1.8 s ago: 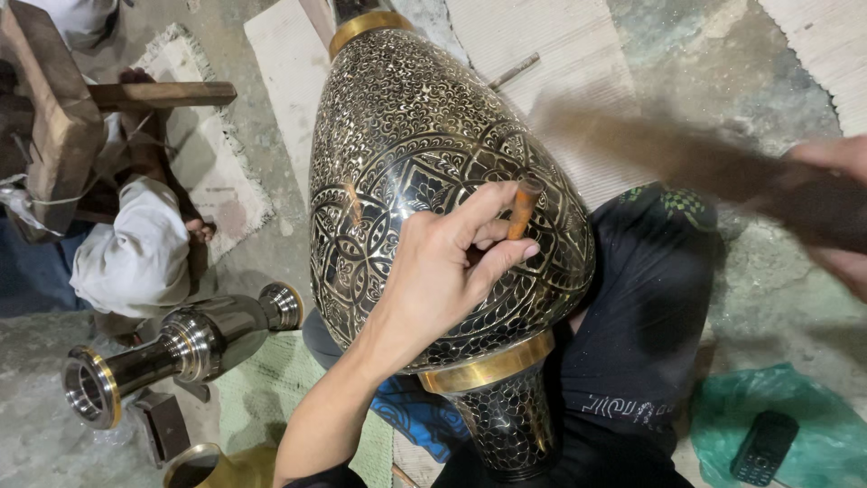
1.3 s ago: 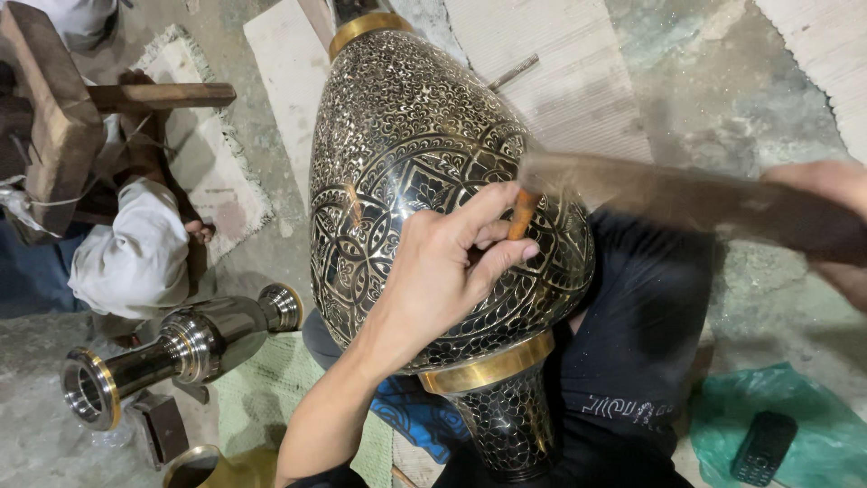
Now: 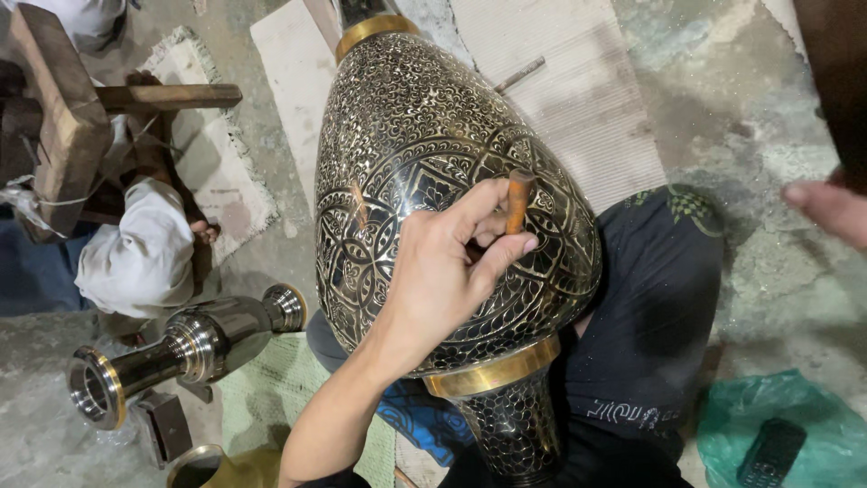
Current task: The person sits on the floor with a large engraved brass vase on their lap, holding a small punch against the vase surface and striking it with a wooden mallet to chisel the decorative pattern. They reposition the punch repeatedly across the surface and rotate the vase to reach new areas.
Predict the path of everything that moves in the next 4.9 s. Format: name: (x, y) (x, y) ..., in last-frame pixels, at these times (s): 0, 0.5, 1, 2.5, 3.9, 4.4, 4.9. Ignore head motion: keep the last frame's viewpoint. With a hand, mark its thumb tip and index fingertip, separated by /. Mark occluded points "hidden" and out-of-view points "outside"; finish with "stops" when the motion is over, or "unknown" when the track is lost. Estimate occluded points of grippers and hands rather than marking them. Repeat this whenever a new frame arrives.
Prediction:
small orange-handled punch: (518, 205) (534, 242) (533, 237) (538, 236) (535, 252) stops
flat wooden mallet: (837, 88) (664, 239) (744, 199) (731, 226) (669, 253) (707, 266) (798, 209)
left hand: (533, 239)/(525, 183) (539, 277)/(541, 211) (543, 275)/(539, 209) (543, 271)/(546, 204) (536, 290)/(543, 230) stops
right hand: (768, 216)/(753, 166) (732, 286)/(720, 237) (773, 269)/(767, 236) (761, 283)/(763, 273) (731, 309)/(718, 261) (774, 311)/(764, 284) (780, 317)/(758, 288)

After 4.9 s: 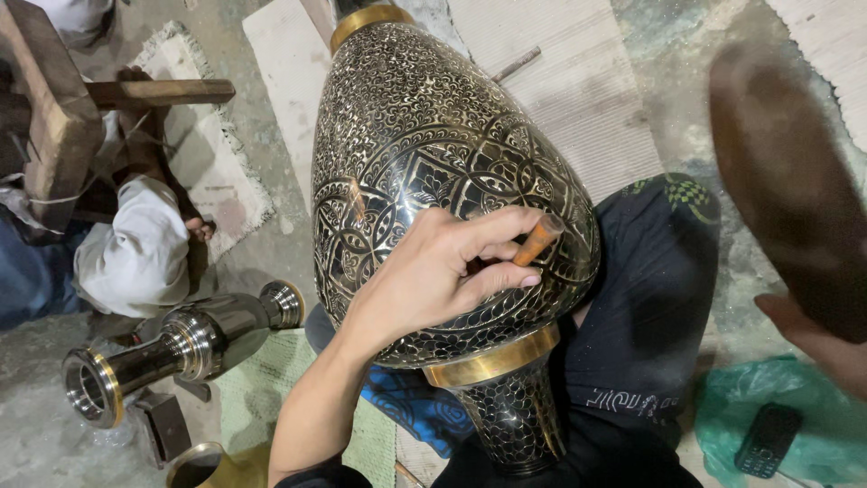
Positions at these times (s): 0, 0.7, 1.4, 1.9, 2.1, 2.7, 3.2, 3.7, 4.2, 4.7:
small orange-handled punch: (538, 241) (536, 240) (524, 224) (519, 214) (528, 203) (578, 251) (583, 288) (586, 271) stops
flat wooden mallet: (793, 197) (711, 243) (826, 162) (675, 266) (673, 257) (685, 294) (753, 358) (662, 304) (680, 334) (746, 337)
left hand: (536, 278)/(545, 220) (537, 278)/(549, 225) (534, 259)/(539, 209) (539, 240)/(540, 186) (544, 243)/(546, 190) (547, 289)/(609, 243) (544, 308)/(597, 302) (553, 307)/(606, 281) (558, 308)/(603, 281) (561, 306)/(612, 275)
right hand: (775, 304)/(754, 276) (759, 296)/(753, 270) (740, 275)/(767, 269) (745, 306)/(724, 261) (701, 314)/(720, 271) (666, 349)/(698, 328) (653, 364)/(686, 352) (651, 360)/(680, 331) (657, 379)/(688, 363) (659, 384)/(693, 364)

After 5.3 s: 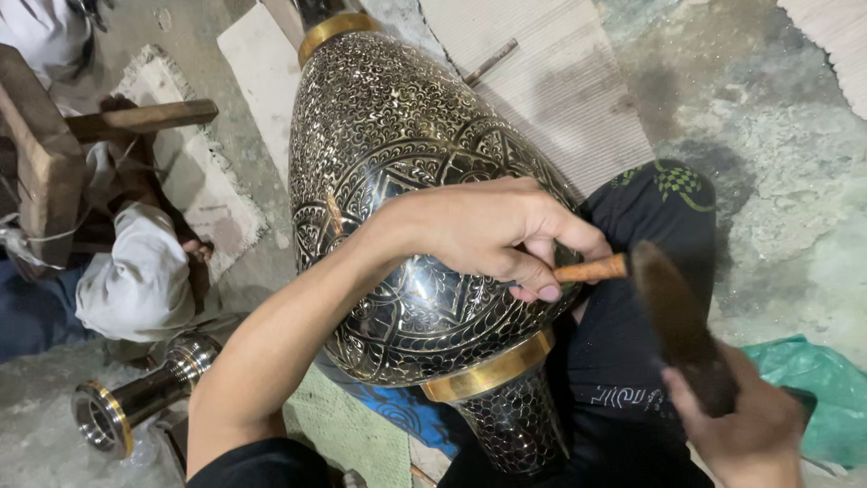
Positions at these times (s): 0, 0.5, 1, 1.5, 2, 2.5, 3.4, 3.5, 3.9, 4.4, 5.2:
small orange-handled punch: (587, 271) (590, 268) (465, 161) (512, 186) (537, 203) (541, 220) (542, 212) (540, 219) (545, 225) (543, 235) (549, 225)
flat wooden mallet: (680, 328) (764, 324) (682, 273) (693, 244) (836, 182) (707, 264) (832, 227) (716, 242) (772, 275) (763, 294) (832, 243)
left hand: (555, 305)/(623, 270) (552, 298)/(617, 273) (484, 224)/(493, 174) (505, 239)/(537, 164) (514, 258)/(564, 186) (512, 267)/(561, 231) (513, 262)/(564, 209) (513, 266)/(565, 209) (510, 277)/(557, 238) (509, 278)/(539, 251) (515, 271)/(562, 222)
right hand: (668, 376)/(701, 359) (681, 372)/(707, 357) (675, 342)/(713, 296) (709, 318)/(729, 251) (742, 290)/(750, 259) (715, 313)/(733, 272) (727, 304)/(740, 268) (723, 304)/(755, 238) (711, 310)/(734, 279) (715, 324)/(770, 253) (731, 300)/(761, 255)

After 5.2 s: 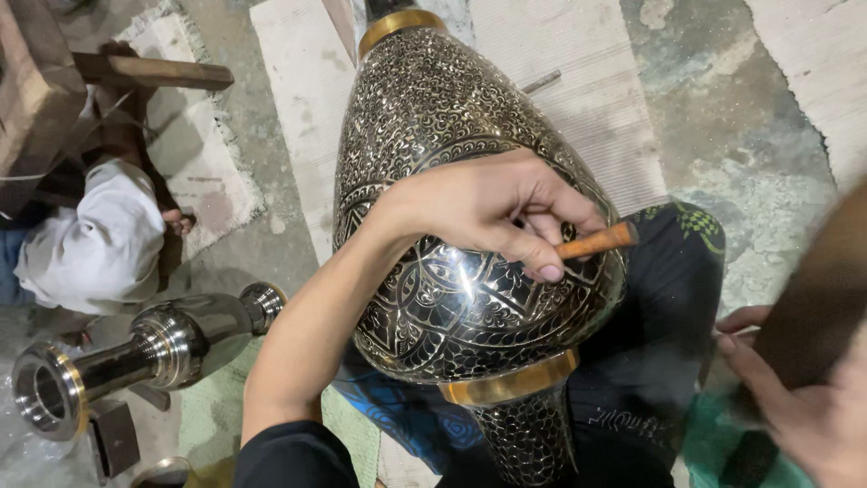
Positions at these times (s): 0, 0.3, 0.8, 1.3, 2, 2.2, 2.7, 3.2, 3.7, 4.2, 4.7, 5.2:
small orange-handled punch: (593, 243) (590, 250) (586, 259) (586, 242) (583, 259) (580, 263) (586, 250) (588, 262) (583, 257) (579, 265) (580, 270) (590, 226)
flat wooden mallet: (817, 298) (804, 327) (800, 340) (814, 300) (706, 320) (693, 312) (809, 317) (808, 336) (814, 304) (809, 316) (753, 345) (656, 305)
left hand: (556, 283)/(603, 242) (550, 291)/(597, 254) (551, 292)/(579, 272) (551, 283)/(601, 240) (550, 299)/(587, 271) (547, 298)/(577, 275) (551, 290)/(594, 261) (552, 298)/(578, 279) (547, 293)/(588, 268) (541, 298)/(590, 272) (540, 302)/(575, 281) (569, 272)/(618, 227)
right hand: (722, 341)/(753, 302) (736, 362)/(753, 305) (719, 352)/(776, 301) (719, 344)/(735, 324) (709, 367)/(736, 312) (704, 367)/(730, 318) (717, 356)/(749, 319) (721, 365)/(749, 334) (719, 358)/(750, 326) (709, 354)/(733, 326) (702, 373)/(720, 344) (672, 370)/(695, 303)

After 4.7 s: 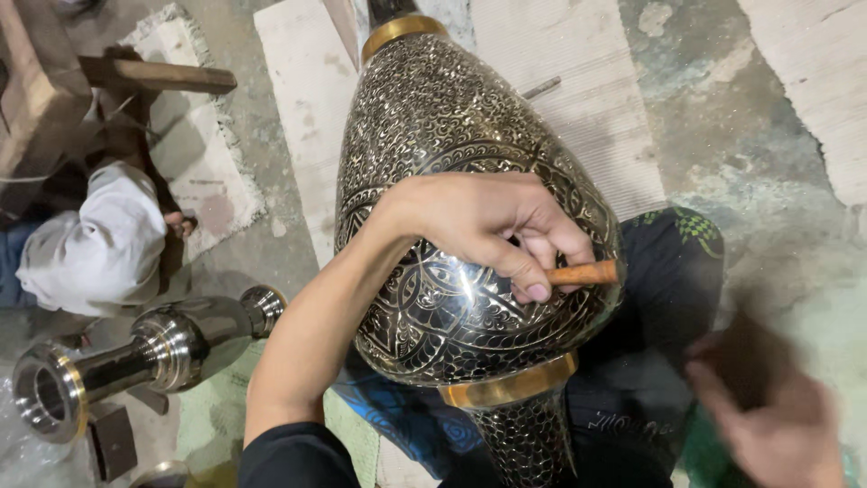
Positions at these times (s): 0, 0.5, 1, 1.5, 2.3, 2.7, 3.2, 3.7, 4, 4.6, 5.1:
small orange-handled punch: (580, 274) (589, 230) (589, 238) (592, 258) (588, 255) (587, 266) (583, 236) (588, 243) (593, 255) (593, 277) (593, 253)
flat wooden mallet: (752, 350) (655, 309) (793, 300) (697, 338) (729, 328) (768, 345) (685, 299) (716, 315) (694, 316) (757, 363) (660, 318)
left hand: (540, 305)/(575, 284) (568, 275)/(617, 231) (560, 281)/(614, 236) (548, 297)/(594, 273) (548, 291)/(586, 270) (547, 293)/(575, 283) (559, 280)/(582, 247) (559, 283)/(588, 252) (558, 293)/(592, 267) (549, 310)/(588, 294) (562, 292)/(589, 269)
right hand: (701, 377)/(719, 348) (671, 374)/(694, 307) (697, 361)/(732, 317) (672, 371)/(698, 345) (683, 369)/(721, 330) (667, 370)/(696, 346) (668, 373)/(698, 313) (693, 360)/(716, 328) (684, 370)/(717, 310) (673, 366)/(719, 332) (657, 383)/(688, 324)

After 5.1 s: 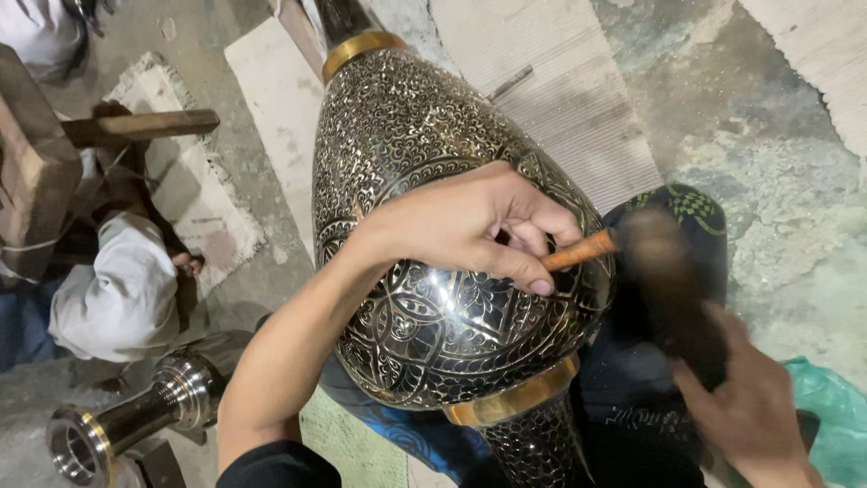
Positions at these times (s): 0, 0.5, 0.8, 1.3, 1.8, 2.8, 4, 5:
small orange-handled punch: (578, 251) (585, 258) (586, 262) (583, 276) (585, 267) (585, 268) (587, 262) (579, 277)
flat wooden mallet: (673, 298) (713, 293) (777, 308) (768, 328) (694, 317) (777, 345) (726, 311) (671, 318)
left hand: (551, 296)/(578, 267) (549, 298)/(576, 270) (547, 302)/(570, 278) (544, 312)/(567, 296) (552, 297)/(581, 277) (552, 309)/(584, 283) (557, 306)/(578, 277) (557, 311)/(570, 293)
right hand: (678, 366)/(704, 302) (724, 349)/(739, 294) (707, 338)/(737, 308) (694, 347)/(737, 311) (693, 364)/(718, 309) (712, 358)/(734, 312) (712, 356)/(724, 320) (688, 380)/(705, 319)

